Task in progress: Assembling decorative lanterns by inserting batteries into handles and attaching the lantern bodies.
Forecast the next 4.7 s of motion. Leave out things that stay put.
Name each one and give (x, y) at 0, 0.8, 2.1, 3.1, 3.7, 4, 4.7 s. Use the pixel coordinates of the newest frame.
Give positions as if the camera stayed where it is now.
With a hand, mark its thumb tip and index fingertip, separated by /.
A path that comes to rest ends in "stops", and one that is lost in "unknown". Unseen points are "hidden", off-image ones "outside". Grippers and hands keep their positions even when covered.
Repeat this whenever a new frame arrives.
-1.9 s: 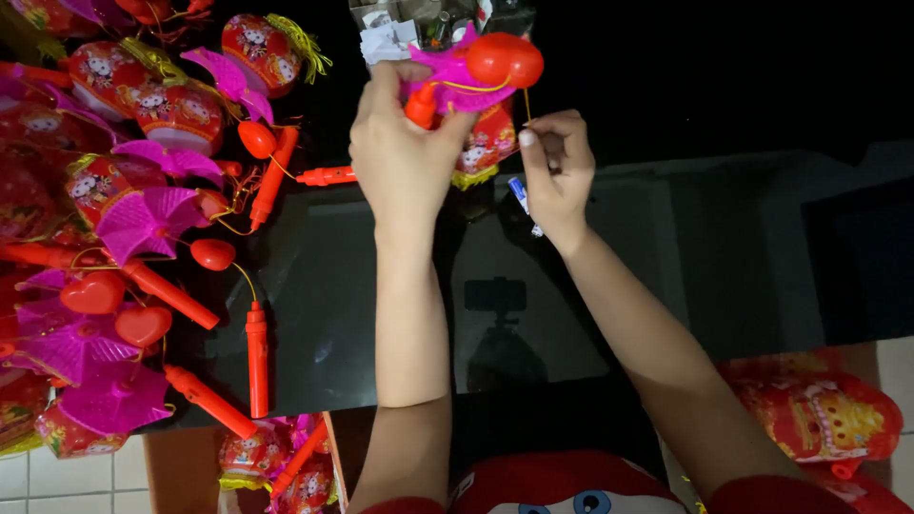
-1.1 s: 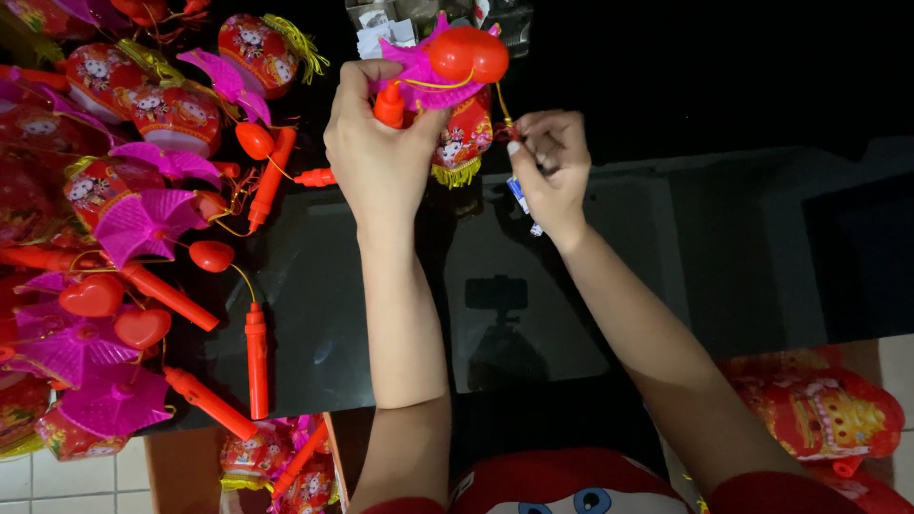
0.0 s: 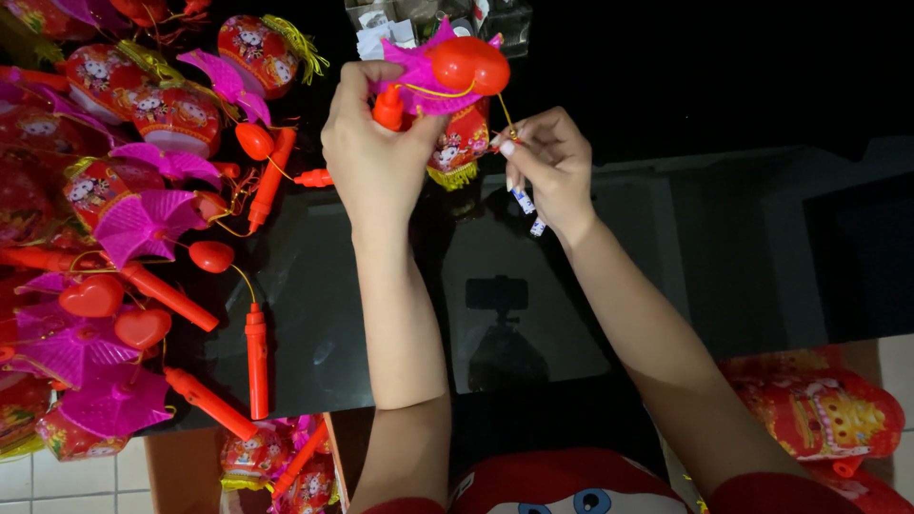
red lantern with magenta roof and yellow tassel: (458, 133) (462, 138) (479, 165) (516, 141) (518, 143) (511, 149) (505, 148)
red tube lantern handle: (387, 110) (398, 111) (423, 132) (422, 140) (429, 151) (460, 157) (441, 145)
left hand: (438, 114)/(397, 81) (446, 113)/(407, 83) (480, 143)/(440, 57) (457, 122)/(449, 122) (513, 196)/(444, 75) (529, 194)/(496, 99) (514, 170)/(492, 106)
right hand: (505, 144)/(524, 142) (496, 150)/(504, 148) (504, 194)/(493, 136) (522, 173)/(524, 106) (514, 186)/(511, 118) (511, 205)/(506, 162) (479, 203)/(482, 182)

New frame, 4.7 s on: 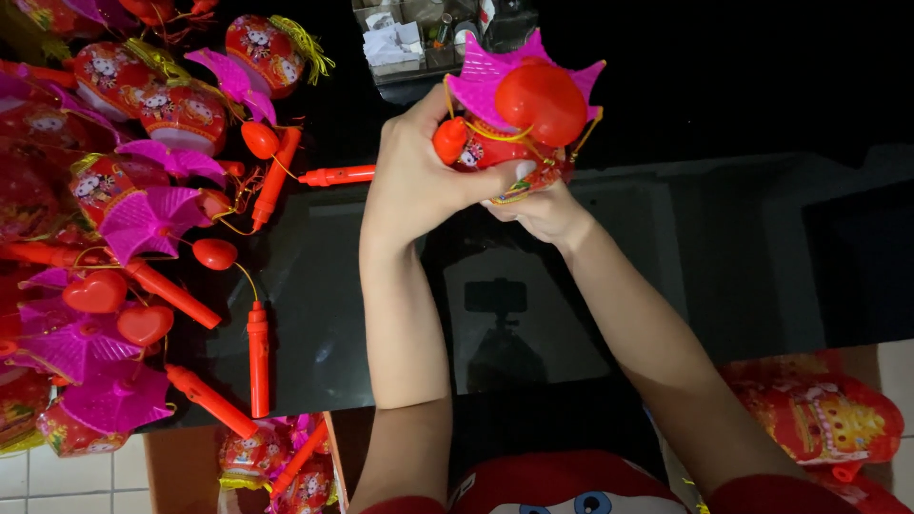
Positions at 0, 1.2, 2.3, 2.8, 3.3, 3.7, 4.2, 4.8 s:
red lantern with magenta roof and yellow tassel: (511, 146) (478, 166) (473, 206) (507, 224) stops
red tube lantern handle: (448, 141) (409, 157) (456, 259) (504, 268) (533, 285) (520, 298) (511, 294) (505, 286)
left hand: (520, 166)/(499, 102) (486, 180)/(470, 122) (396, 213)/(428, 189) (447, 245)/(464, 221) (481, 276)/(494, 252) (466, 284)/(474, 258) (461, 282)/(468, 260) (463, 275)/(469, 254)
right hand: (483, 201)/(487, 181) (508, 226)/(491, 126) (457, 219)/(467, 191) (552, 279)/(541, 305) (574, 300)/(572, 289) (559, 316)/(560, 303) (547, 308)/(553, 323) (546, 297)/(548, 313)

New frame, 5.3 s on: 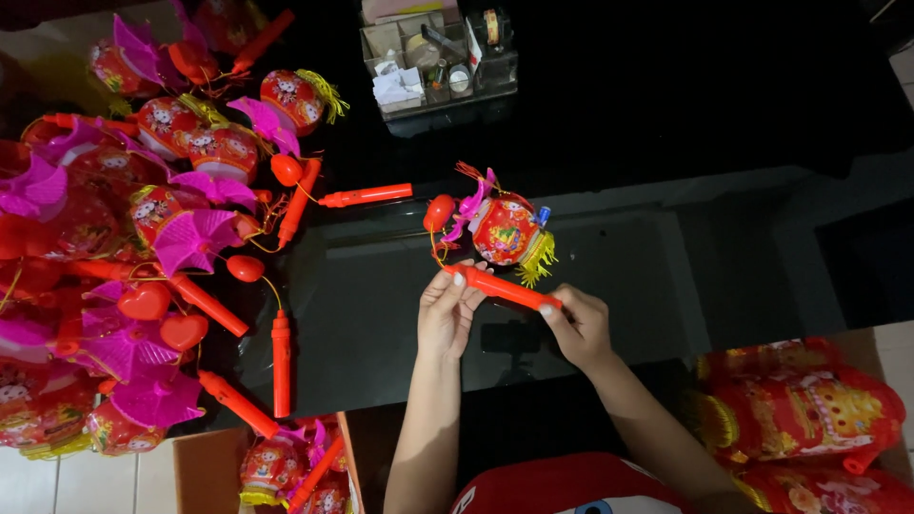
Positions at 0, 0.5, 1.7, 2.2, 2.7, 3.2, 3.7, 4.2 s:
red lantern with magenta roof and yellow tassel: (506, 230) (506, 230) (506, 230) (506, 230) (506, 230) (506, 230) (506, 230) (439, 273)
red tube lantern handle: (508, 290) (511, 289) (507, 290) (508, 290) (508, 290) (510, 289) (539, 278) (525, 271)
left hand: (462, 276)/(469, 261) (461, 276)/(467, 260) (462, 275)/(466, 259) (462, 275)/(467, 258) (459, 274)/(465, 259) (459, 275)/(464, 260) (408, 285)/(429, 270) (475, 298)/(424, 295)
right hand: (541, 303)/(544, 312) (533, 308)/(541, 288) (535, 301)/(538, 310) (532, 304)/(539, 301) (526, 309)/(538, 295) (530, 307)/(541, 290) (562, 302)/(564, 279) (554, 295)/(552, 270)

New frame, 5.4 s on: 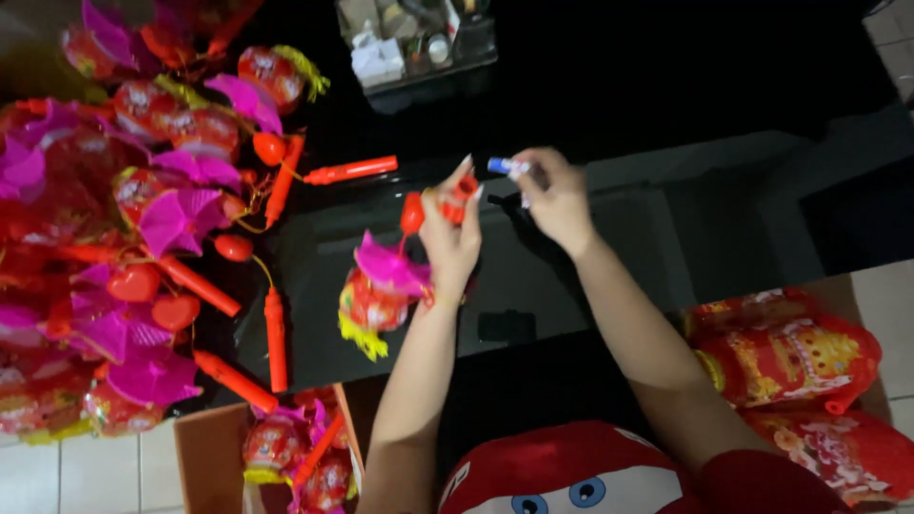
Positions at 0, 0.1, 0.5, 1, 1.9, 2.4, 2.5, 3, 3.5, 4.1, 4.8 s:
red lantern with magenta roof and yellow tassel: (377, 296) (370, 283) (364, 271) (362, 271) (363, 271) (348, 257) (338, 254) (329, 260) (329, 263) (337, 255) (342, 246)
red tube lantern handle: (460, 197) (461, 185) (470, 189) (472, 184) (478, 189) (490, 179) (500, 165) (469, 192) stops
blue and white AA battery: (527, 197) (527, 197) (527, 197) (527, 197) (492, 168) (496, 151) (508, 144) (441, 175) hidden hidden hidden
left hand: (473, 194)/(457, 208) (476, 187)/(460, 201) (485, 192)/(461, 197) (485, 190)/(455, 198) (493, 194)/(463, 202) (460, 188)/(448, 180) (430, 173)/(436, 170) (420, 170)/(426, 161) (427, 175)/(431, 163) (446, 178)/(444, 162) (446, 177)/(442, 160)
right hand: (518, 173)/(518, 160) (521, 169)/(524, 151) (507, 179)/(511, 160) (523, 148)/(538, 135) (489, 173)/(490, 166) (487, 172)/(478, 158) (497, 160)/(489, 141) (459, 201)/(452, 169) (468, 191)/(459, 173) (472, 192)/(466, 172) (473, 206)/(475, 176)

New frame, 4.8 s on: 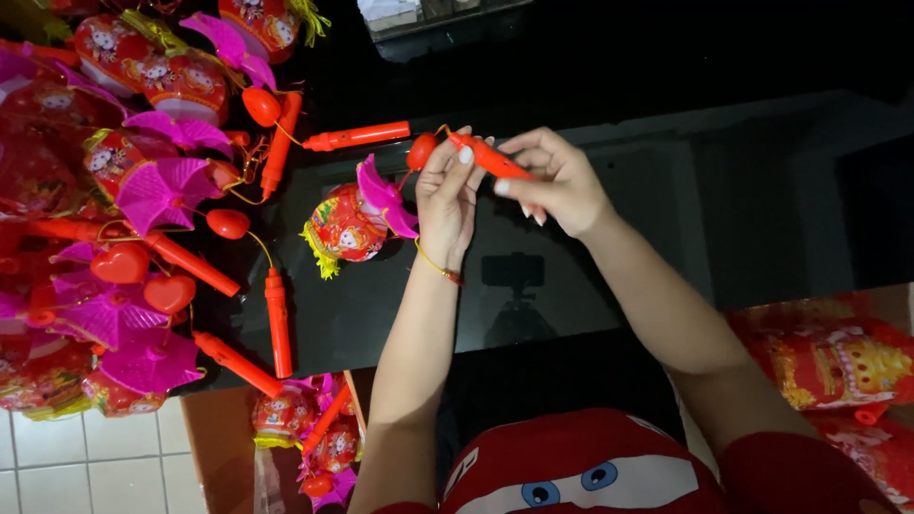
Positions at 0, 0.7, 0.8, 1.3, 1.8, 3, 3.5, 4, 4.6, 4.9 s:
red lantern with magenta roof and yellow tassel: (350, 223) (351, 222) (351, 219) (353, 212) (361, 204) (365, 200) (368, 197) (394, 170) (528, 84) (550, 217)
red tube lantern handle: (501, 166) (506, 170) (508, 181) (513, 189) (517, 190) (520, 189) (522, 194) (568, 164) (676, 141) (613, 124)
left hand: (471, 152)/(467, 129) (470, 155)/(466, 130) (474, 158)/(471, 133) (475, 161)/(476, 135) (484, 161)/(487, 134) (486, 167)/(488, 138) (486, 172)/(488, 143) (486, 184)/(505, 148) (424, 171)/(369, 118) (542, 251)/(519, 136)
right hand: (500, 189)/(504, 151) (500, 182)/(500, 158) (512, 165)/(496, 183) (511, 165)/(498, 186) (515, 168)/(501, 186) (518, 169)/(506, 192) (518, 177)/(508, 197) (581, 176)/(557, 165) (703, 150)/(669, 182) (632, 115)/(571, 106)

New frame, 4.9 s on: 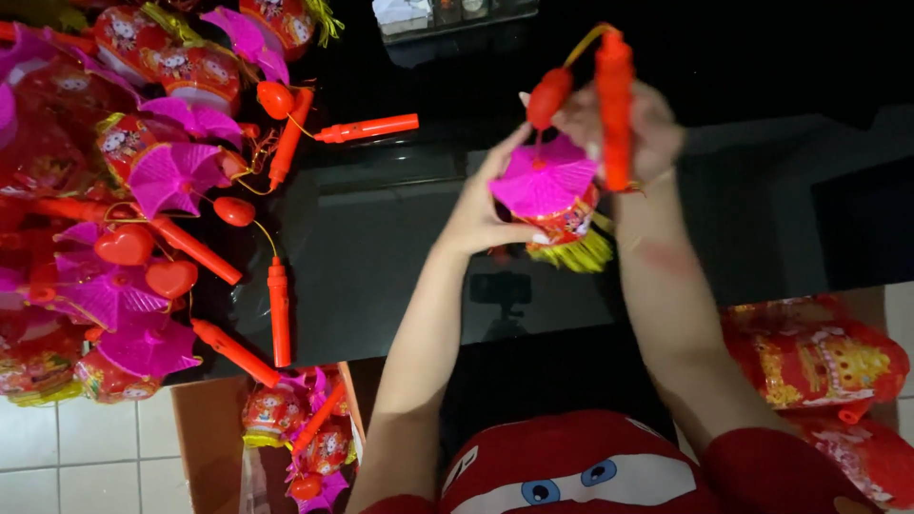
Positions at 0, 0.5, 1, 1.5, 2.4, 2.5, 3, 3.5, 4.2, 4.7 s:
red lantern with magenta roof and yellow tassel: (554, 204) (442, 165) (473, 132) (475, 133) (490, 121) (489, 122) (453, 128) (457, 131) (472, 146) (475, 146)
red tube lantern handle: (615, 114) (524, 130) (527, 123) (540, 113) (556, 110) (548, 114) (534, 141) (546, 134) (562, 124) (560, 122)
left hand: (545, 238)/(525, 129) (402, 150)/(401, 103) (420, 136)/(444, 101) (485, 172)/(450, 103) (462, 153)/(437, 100) (476, 167)/(451, 107) (452, 156)/(430, 119) (445, 151)/(442, 120) (444, 159)/(458, 135) (450, 172)/(453, 130)
right hand: (633, 105)/(578, 97) (532, 126)/(499, 90) (541, 111)/(509, 103) (559, 94)/(523, 84) (570, 109)/(545, 92) (556, 120)/(542, 78) (536, 126)/(519, 119) (561, 109)/(526, 92) (577, 90)/(537, 74) (565, 102)/(551, 89)

